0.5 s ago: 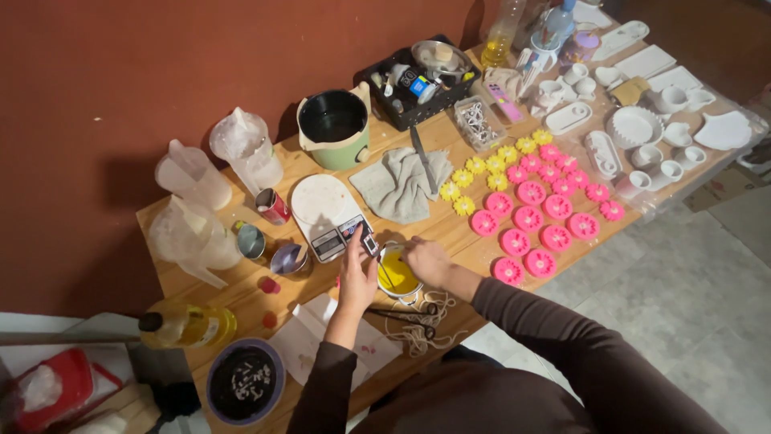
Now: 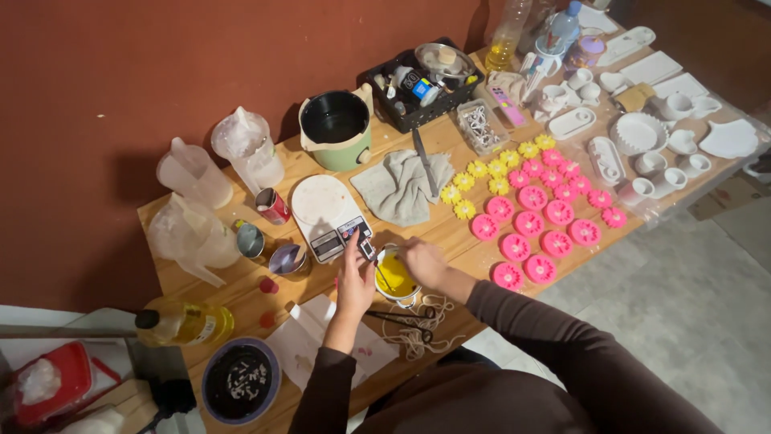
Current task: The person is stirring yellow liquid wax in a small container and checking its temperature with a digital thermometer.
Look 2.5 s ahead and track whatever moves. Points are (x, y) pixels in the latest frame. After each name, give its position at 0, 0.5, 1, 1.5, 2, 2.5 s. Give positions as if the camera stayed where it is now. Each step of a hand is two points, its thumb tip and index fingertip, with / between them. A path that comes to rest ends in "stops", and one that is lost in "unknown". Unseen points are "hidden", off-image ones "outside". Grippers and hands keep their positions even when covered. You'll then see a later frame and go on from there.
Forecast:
black digital probe thermometer: (367, 251) (367, 251) (364, 254) (365, 248) (380, 237) (380, 239)
thin stirring stick: (399, 256) (395, 254) (392, 263) (392, 266) (399, 271) (404, 275)
left hand: (373, 263)/(356, 231) (372, 263)/(354, 231) (369, 265)/(352, 234) (369, 261)/(354, 230) (382, 248)/(374, 215) (382, 250)/(372, 214)

